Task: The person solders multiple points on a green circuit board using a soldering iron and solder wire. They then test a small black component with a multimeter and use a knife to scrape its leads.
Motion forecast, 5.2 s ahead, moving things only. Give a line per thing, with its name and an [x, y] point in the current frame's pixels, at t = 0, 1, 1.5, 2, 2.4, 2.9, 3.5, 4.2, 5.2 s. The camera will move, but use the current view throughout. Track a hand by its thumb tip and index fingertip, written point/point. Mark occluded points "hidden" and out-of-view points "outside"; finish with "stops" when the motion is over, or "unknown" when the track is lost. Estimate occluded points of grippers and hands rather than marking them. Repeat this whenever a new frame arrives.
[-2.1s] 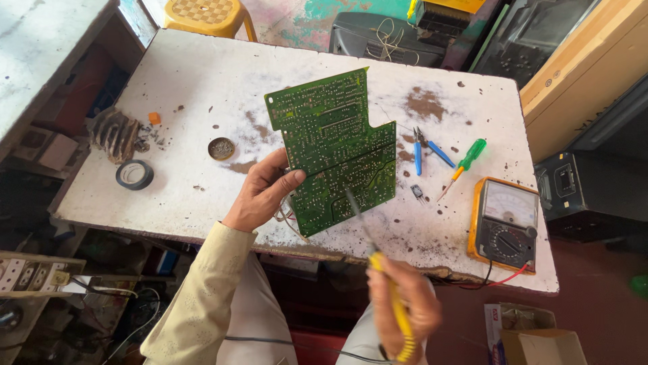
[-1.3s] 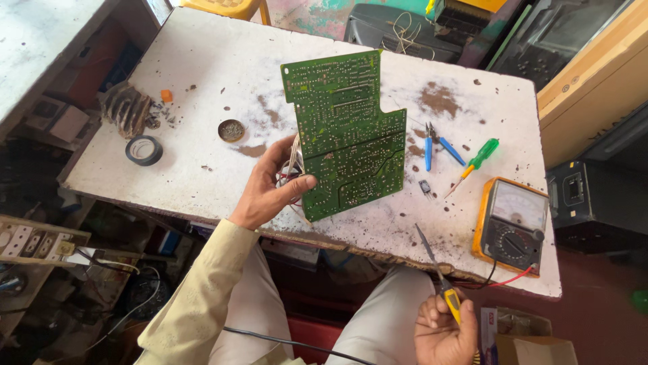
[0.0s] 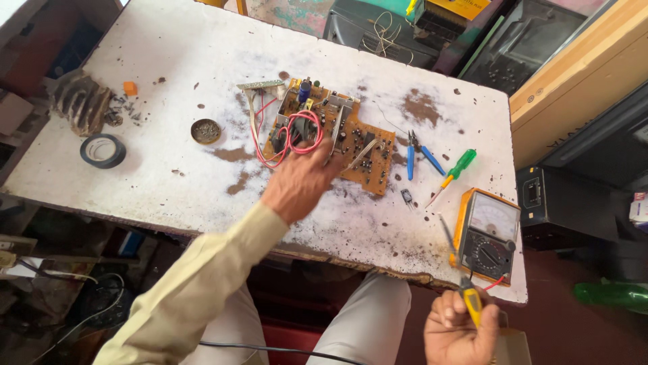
black multimeter probe: hidden hidden hidden hidden hidden hidden outside [364, 353] [314, 240]
left hand: [327, 177]/[340, 155] [82, 195]/[84, 200] unknown
right hand: [498, 313]/[472, 300] [385, 288]/[386, 285] [470, 310]/[473, 305] [452, 291]/[473, 290] [435, 314]/[428, 312] outside outside outside/[366, 354] [398, 356]/[405, 359]

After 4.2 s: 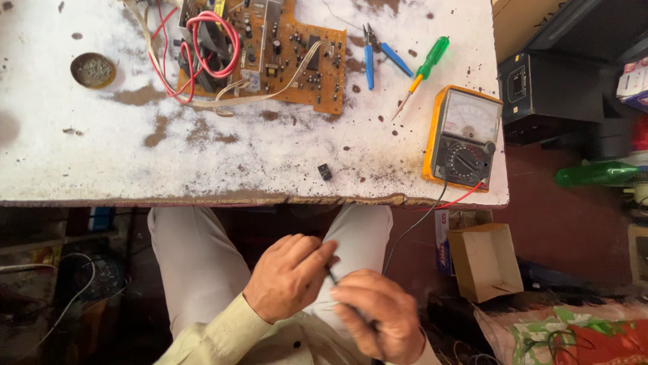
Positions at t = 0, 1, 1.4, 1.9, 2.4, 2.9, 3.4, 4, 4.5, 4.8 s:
black multimeter probe: [339, 287] [270, 181] [269, 192] [250, 200] [271, 189] [299, 193] stops
red multimeter probe: hidden hidden [483, 314] [361, 192] [358, 183] [397, 187] [381, 198] [377, 199] [360, 191] [360, 193]
left hand: [331, 264]/[336, 240] [285, 183]/[287, 175] [290, 193]/[289, 179] [274, 198]/[275, 189] [291, 194]/[290, 184] [314, 199]/[315, 188] [310, 196]/[319, 181] [314, 195]/[318, 181] [312, 193]/[318, 182] [305, 196]/[317, 182]
right hand: [338, 304]/[340, 288] [389, 270]/[396, 271] [494, 290]/[484, 295] [328, 193]/[342, 178] [330, 179]/[340, 169] [393, 196]/[390, 167] [370, 198]/[375, 185] [362, 193]/[359, 188] [347, 183]/[346, 180] [344, 183]/[343, 182]

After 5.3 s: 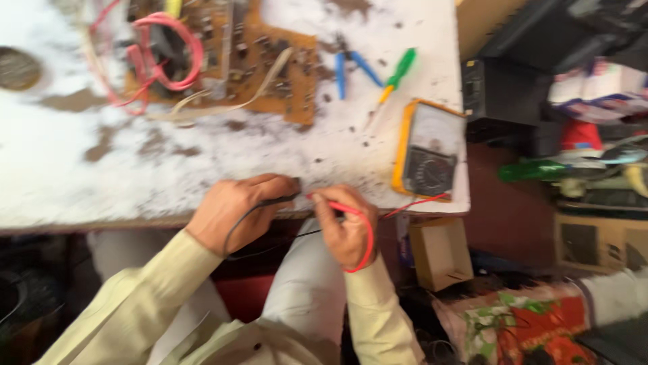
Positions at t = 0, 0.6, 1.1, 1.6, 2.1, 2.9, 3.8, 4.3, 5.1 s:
red multimeter probe: [334, 205] [325, 210] [318, 211] [318, 212] [330, 210] [328, 212] [328, 217] stops
left hand: [281, 203]/[290, 191] [275, 202]/[290, 191] [264, 207]/[281, 193] [266, 208]/[281, 194] [267, 202]/[290, 191] [270, 205]/[288, 193] [283, 202]/[288, 197] [283, 202]/[287, 201] [273, 207]/[283, 197]
right hand: [320, 195]/[316, 193] [311, 199]/[309, 197] [303, 204]/[303, 198] [303, 204]/[303, 199] [317, 201]/[315, 196] [314, 201]/[312, 198] [312, 204]/[312, 198] [311, 205]/[310, 198] [305, 207]/[306, 200]

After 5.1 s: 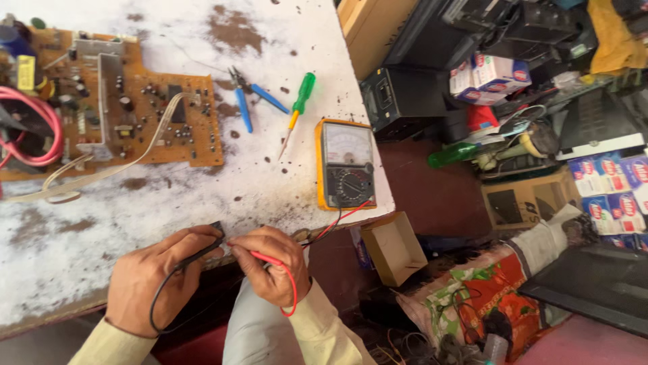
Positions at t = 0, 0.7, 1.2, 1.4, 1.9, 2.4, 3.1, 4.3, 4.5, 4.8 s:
small black component: [217, 229] [222, 226] [225, 220] [226, 217] [226, 217] [226, 217] hidden [181, 326] [183, 326] hidden
black multimeter probe: [199, 253] [206, 248] [211, 238] [212, 235] [221, 254] hidden hidden hidden hidden hidden
red multimeter probe: [257, 254] [263, 251] [260, 244] [260, 244] [314, 249] [345, 283] hidden hidden hidden hidden
left hand: [202, 257]/[211, 243] [210, 244]/[216, 237] [213, 241]/[218, 236] [212, 237]/[219, 231] [238, 254]/[232, 239] [298, 299]/[293, 289] [206, 247]/[222, 231] [167, 314]/[167, 305] [172, 313]/[167, 303] [187, 305]/[173, 297]
right hand: [236, 248]/[235, 241] [245, 242]/[240, 238] [244, 237]/[239, 232] [242, 236]/[238, 231] [299, 244]/[292, 235] [334, 292]/[330, 280] [292, 294]/[285, 283] [166, 315]/[168, 305] [178, 314]/[170, 305] [143, 293]/[138, 271]

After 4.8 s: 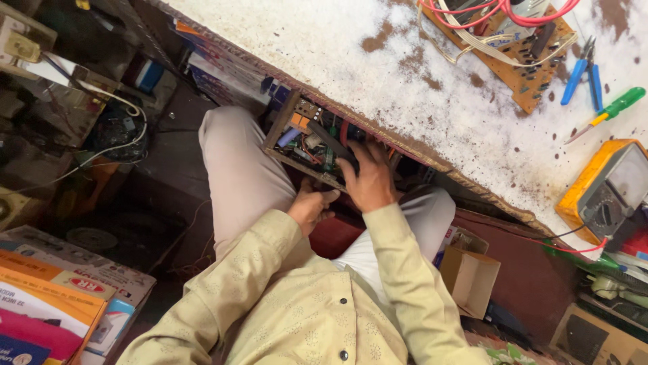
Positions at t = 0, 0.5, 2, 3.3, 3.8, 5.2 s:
small knife with red handle: hidden hidden [384, 208] [468, 194] [483, 181] [478, 181]
left hand: [338, 192]/[325, 177] [345, 195]/[324, 178] [352, 155]/[334, 141] [427, 183]/[422, 182] [428, 186]/[425, 187] [432, 186]/[427, 186]
right hand: [341, 159]/[351, 143] [359, 139]/[367, 128] [404, 187]/[403, 184] [464, 194]/[470, 185] [480, 183]/[482, 173] [474, 181]/[478, 174]

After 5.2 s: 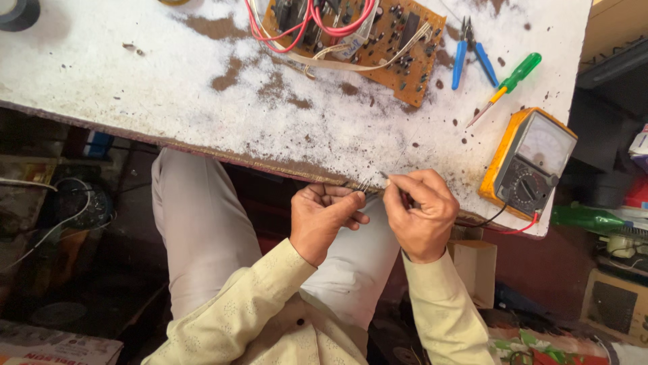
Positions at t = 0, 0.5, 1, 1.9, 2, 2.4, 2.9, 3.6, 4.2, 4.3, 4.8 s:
small knife with red handle: [393, 184] [388, 196] [381, 186] [387, 193] [385, 195] [406, 187] [393, 198] [379, 198] [381, 198] [394, 183] [392, 178]
left hand: [356, 196]/[355, 197] [353, 196]/[353, 198] [350, 195]/[348, 196] [351, 196]/[351, 198] [350, 194]/[350, 196] [351, 210]/[347, 203] [360, 201]/[351, 194] [353, 194]/[339, 193] [355, 192]/[349, 203] stops
right hand: [390, 184]/[390, 176] [380, 191]/[381, 189] [382, 190]/[383, 176] [383, 185]/[384, 179] [375, 188]/[376, 182] [406, 186]/[409, 184] [390, 199]/[392, 198] [374, 196]/[376, 187] [373, 189]/[375, 183] [391, 180]/[391, 174] [387, 176]/[389, 179]

